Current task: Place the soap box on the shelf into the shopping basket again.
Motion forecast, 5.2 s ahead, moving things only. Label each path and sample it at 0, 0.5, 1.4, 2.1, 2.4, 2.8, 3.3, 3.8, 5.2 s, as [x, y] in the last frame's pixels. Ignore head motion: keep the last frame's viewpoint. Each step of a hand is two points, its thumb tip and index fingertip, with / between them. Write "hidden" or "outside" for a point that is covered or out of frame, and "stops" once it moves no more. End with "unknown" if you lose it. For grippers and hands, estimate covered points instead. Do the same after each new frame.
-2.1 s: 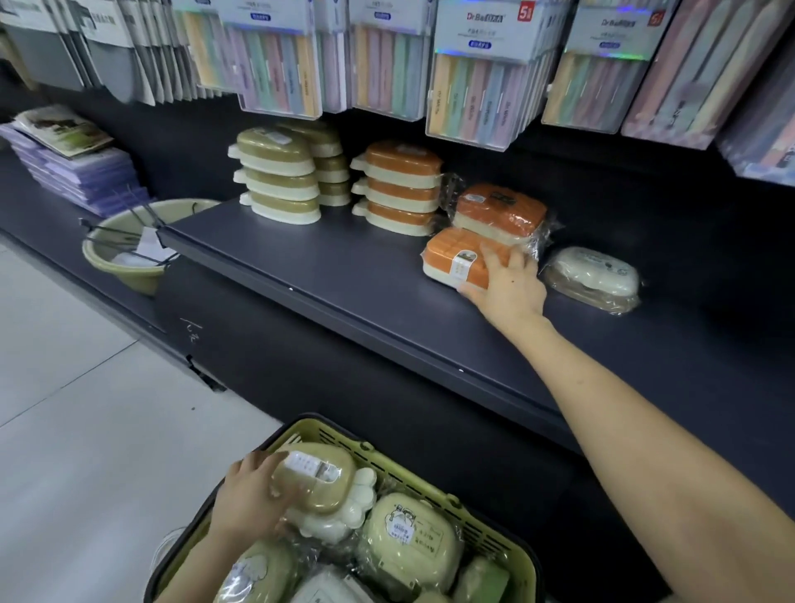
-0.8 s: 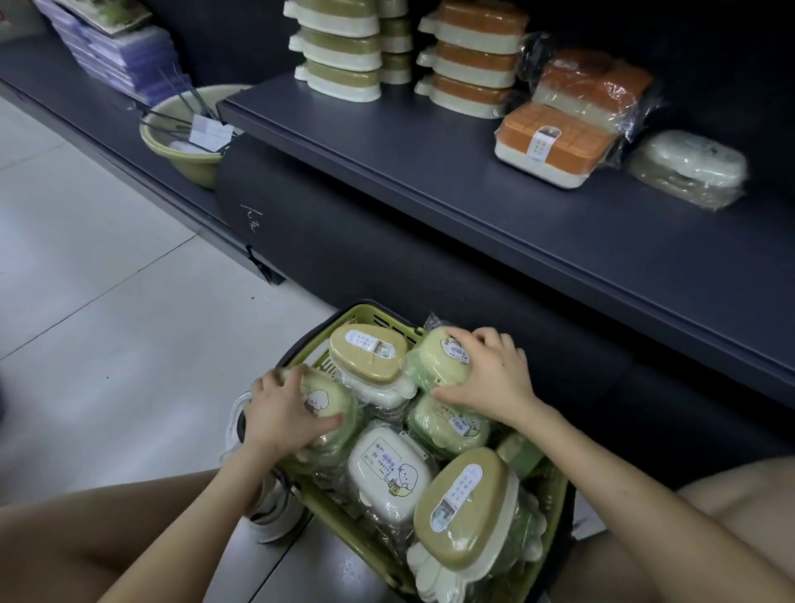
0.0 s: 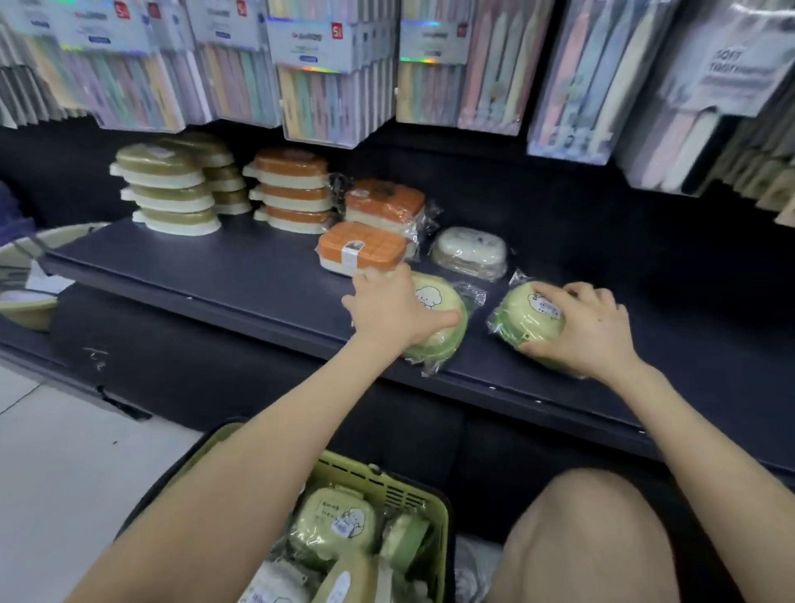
wrapped green soap box: [532, 317] [554, 299] [552, 268] stops
wrapped green soap box: [432, 318] [466, 317] [462, 309] [662, 324] [637, 289] [639, 282] [630, 290] stops
wrapped white soap box: [273, 584] [273, 584] [273, 584] [273, 584] [273, 584] [273, 584] [273, 584] outside [328, 347]
olive carrot-shaped soap box: [352, 582] [352, 582] [352, 582] [352, 582] [352, 582] [352, 582] [352, 582] outside [483, 315]
left hand: [459, 312]/[405, 279] [498, 311]/[450, 285] [463, 287]/[450, 274] [528, 335]/[517, 313] [527, 333]/[517, 310] [508, 332]/[493, 316] [305, 488]/[299, 477] outside/[241, 568] [322, 393]/[316, 294]
right hand: [517, 345]/[534, 285] [547, 320]/[556, 279] [451, 342]/[460, 279] [664, 350]/[671, 305] [640, 306]/[643, 269] [620, 310]/[636, 278] [380, 528]/[381, 477] outside/[307, 593] [466, 351]/[497, 284]

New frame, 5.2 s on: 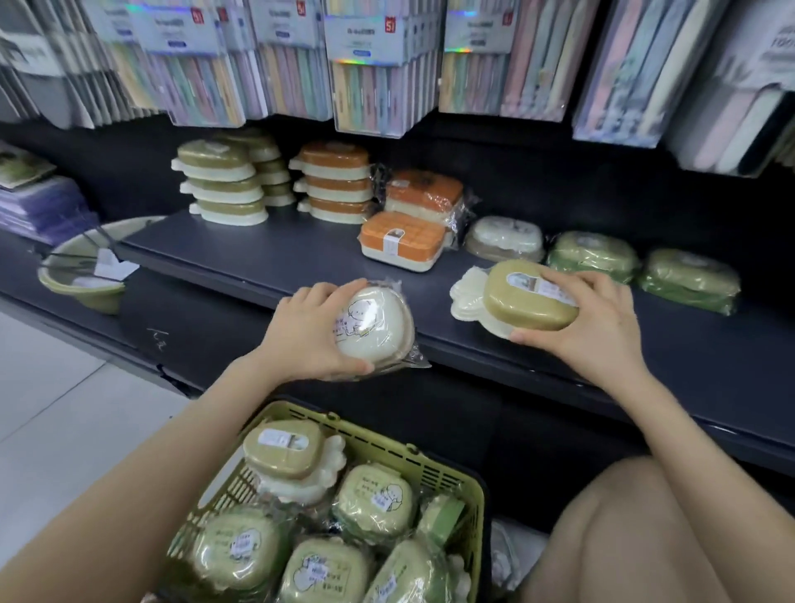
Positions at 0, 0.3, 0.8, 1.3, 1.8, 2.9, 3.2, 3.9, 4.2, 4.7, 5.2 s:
wrapped white soap box: [374, 327] [424, 294] [410, 296] stops
olive carrot-shaped soap box: [524, 298] [540, 279] [433, 227] [293, 209] [297, 217] [310, 222] stops
wrapped green soap box: [410, 574] hidden hidden hidden hidden [390, 602] [390, 602] [415, 508] [460, 428] [610, 289] [599, 236]
wrapped green soap box: [323, 573] hidden hidden hidden hidden [327, 581] [334, 583] [332, 559] [329, 473] [469, 305] [524, 258]
left hand: [371, 368]/[362, 277] [427, 322]/[424, 254] [318, 258]/[311, 251] [257, 247]/[247, 249] [256, 254]/[248, 255] outside/[340, 529] outside/[352, 527] [350, 587]/[339, 499] [343, 503]/[328, 417] [468, 339]/[455, 248] [527, 283]/[517, 222]
right hand: [507, 332]/[539, 268] [518, 308]/[559, 260] [418, 257]/[450, 207] [285, 228]/[318, 197] [287, 241]/[316, 205] outside/[390, 532] outside/[393, 537] [434, 530]/[421, 468] [476, 465]/[474, 390] [600, 318]/[634, 272] [596, 259]/[615, 223]

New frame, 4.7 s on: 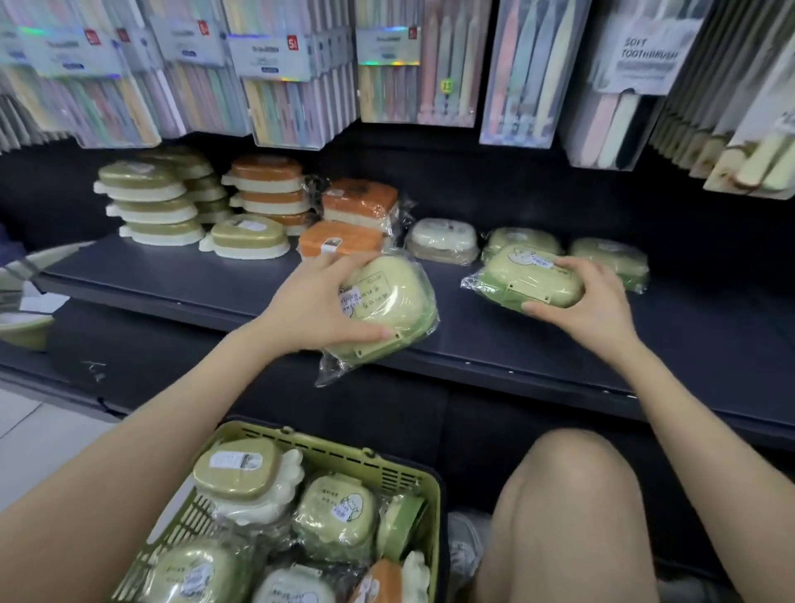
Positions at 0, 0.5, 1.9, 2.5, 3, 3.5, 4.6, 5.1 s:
wrapped white soap box: [348, 302] [348, 302] [348, 302] [348, 302] [348, 302] [371, 300] [428, 216] [439, 218]
wrapped green soap box: [527, 279] [523, 231] stops
wrapped green soap box: [385, 306] [443, 266] [640, 254] [610, 242] stops
left hand: [393, 338]/[379, 252] [455, 280]/[444, 223] [505, 303]/[490, 285] [507, 302]/[491, 285] [403, 293]/[396, 286] [344, 297]/[336, 278] [344, 305]/[329, 284] [265, 460]/[259, 448]
right hand: [522, 307]/[548, 262] [523, 252]/[538, 217] [638, 269]/[681, 239] [624, 253]/[637, 224] [438, 289]/[448, 266] [372, 327]/[372, 275] [419, 234]/[434, 208] [380, 482]/[385, 457]

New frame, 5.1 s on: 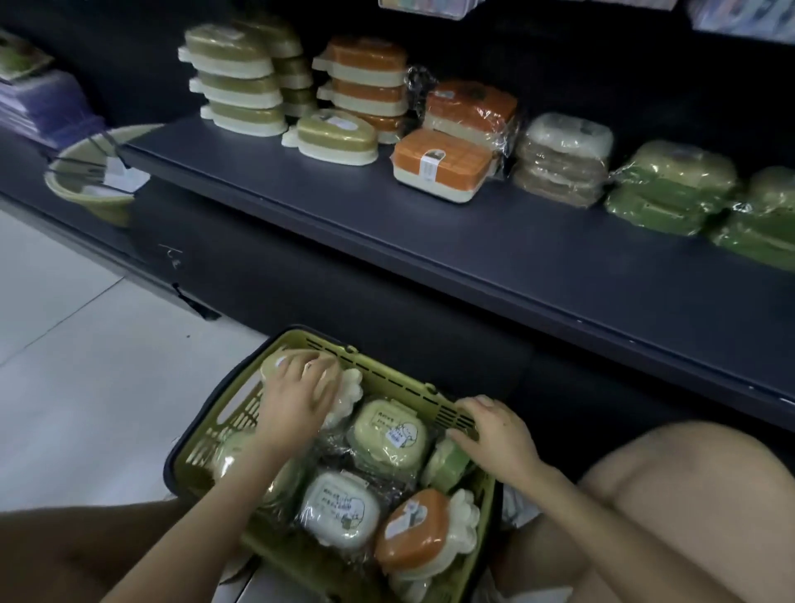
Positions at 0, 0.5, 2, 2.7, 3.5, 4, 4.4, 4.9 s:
olive carrot-shaped soap box: [304, 377] [304, 377] [302, 340] [386, 211] [363, 217] stops
wrapped green soap box: [447, 461] [441, 467] [422, 321] [526, 235] [539, 252] [672, 218] [662, 168] [659, 157]
left hand: [335, 379]/[327, 366] [299, 429]/[278, 403] [312, 373]/[302, 300] [400, 239]/[389, 172] [483, 213]/[480, 206] [565, 258]/[555, 238] [563, 256]/[557, 233] [564, 254]/[556, 232]
right hand: [445, 424]/[451, 401] [428, 475]/[436, 435] [434, 303]/[438, 286] [569, 240]/[577, 224] [552, 270]/[572, 209] [692, 243]/[732, 184] [688, 184]/[715, 129] [698, 158]/[710, 118]

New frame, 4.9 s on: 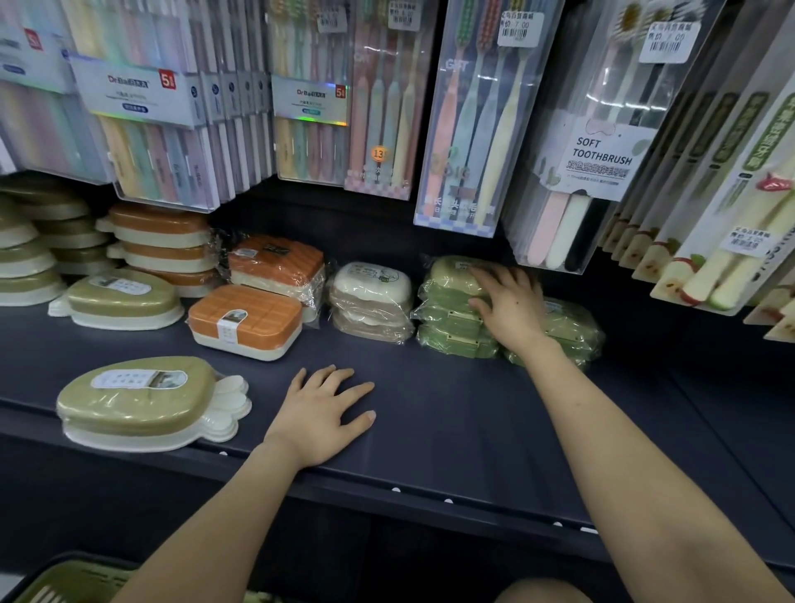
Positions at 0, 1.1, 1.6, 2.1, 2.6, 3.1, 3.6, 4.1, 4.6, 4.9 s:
olive carrot-shaped soap box: [143, 400] [155, 391] [98, 373] [155, 387] [159, 334] [140, 271] [129, 271] stops
left hand: [370, 412]/[373, 375] outside/[2, 391] [2, 332]/[24, 320] [34, 386]/[54, 388] [54, 358]/[49, 340] [45, 356]/[46, 336] [52, 357]/[47, 337] [13, 544]/[21, 512] outside outside
right hand: [472, 296]/[472, 265] [134, 432]/[154, 360] [69, 402]/[58, 347] [66, 337]/[122, 320] [79, 360]/[114, 299] [95, 287]/[101, 252] [101, 285]/[114, 252] [174, 594]/[188, 558] outside outside

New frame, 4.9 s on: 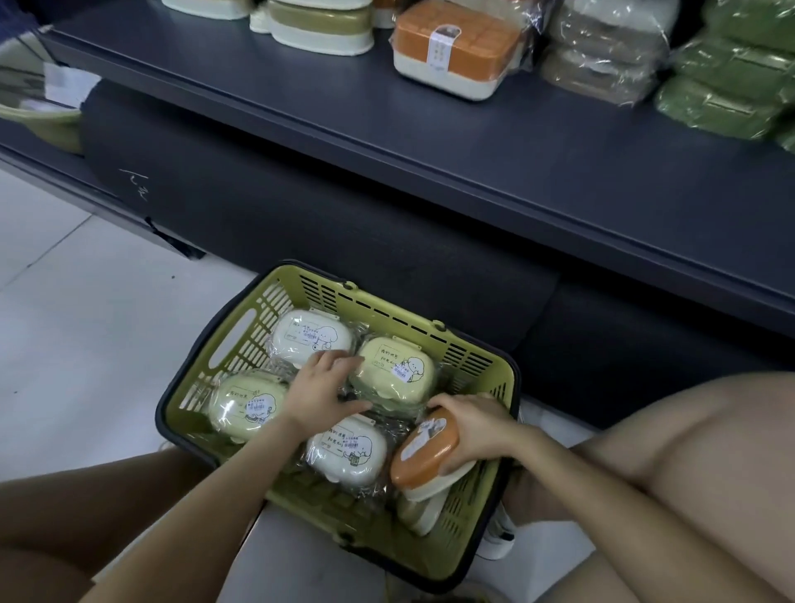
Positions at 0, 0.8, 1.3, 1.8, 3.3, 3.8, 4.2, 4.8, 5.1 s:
olive carrot-shaped soap box: [317, 2] [317, 2] [317, 2] [317, 2] [317, 2] [317, 2] [317, 2] outside outside
orange carrot-shaped soap box: [426, 453] [486, 390] [533, 343] [663, 110] [669, 98] outside outside outside outside
wrapped green soap box: [395, 372] [399, 373] [370, 308] [389, 142] [389, 113] stops
left hand: [373, 401]/[361, 354] [399, 400]/[398, 339] [371, 352]/[354, 264] [387, 183]/[369, 77] [510, 106]/[511, 69] [198, 31]/[180, 8] [195, 33]/[181, 15] [226, 84]/[226, 26] [236, 92]/[235, 25]
right hand: [437, 472]/[425, 402] [497, 409]/[477, 340] [528, 367]/[510, 257] [591, 159]/[655, 92] [589, 162]/[643, 103] outside [243, 78]/[251, 21] [318, 23]/outside [315, 31]/outside

